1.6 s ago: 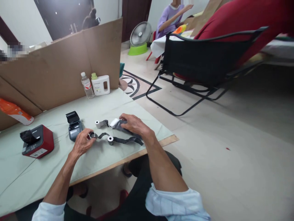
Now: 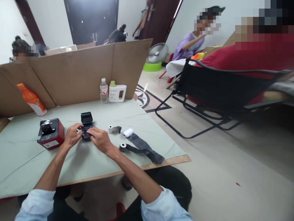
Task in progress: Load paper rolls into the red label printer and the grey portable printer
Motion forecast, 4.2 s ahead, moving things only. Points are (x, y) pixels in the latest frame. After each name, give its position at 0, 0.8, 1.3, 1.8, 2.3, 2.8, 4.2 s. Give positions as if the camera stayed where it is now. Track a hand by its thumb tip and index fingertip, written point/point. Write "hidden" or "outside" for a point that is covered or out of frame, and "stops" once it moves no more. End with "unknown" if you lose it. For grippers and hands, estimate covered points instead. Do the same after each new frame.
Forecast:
small paper roll with short black strip: (81, 130) (84, 126) (84, 126) (86, 128) (87, 127) (87, 129) hidden
left hand: (81, 132)/(84, 128) (83, 127)/(86, 123) (83, 128)/(87, 125) (84, 128)/(87, 128) (83, 121)/(81, 114) (83, 123)/(85, 120) (86, 140)/(85, 128)
right hand: (92, 136)/(85, 134) (92, 131)/(86, 129) (91, 132)/(86, 131) (88, 135)/(86, 133) (84, 136)/(86, 136) (86, 136)/(85, 136) (88, 138)/(90, 125)

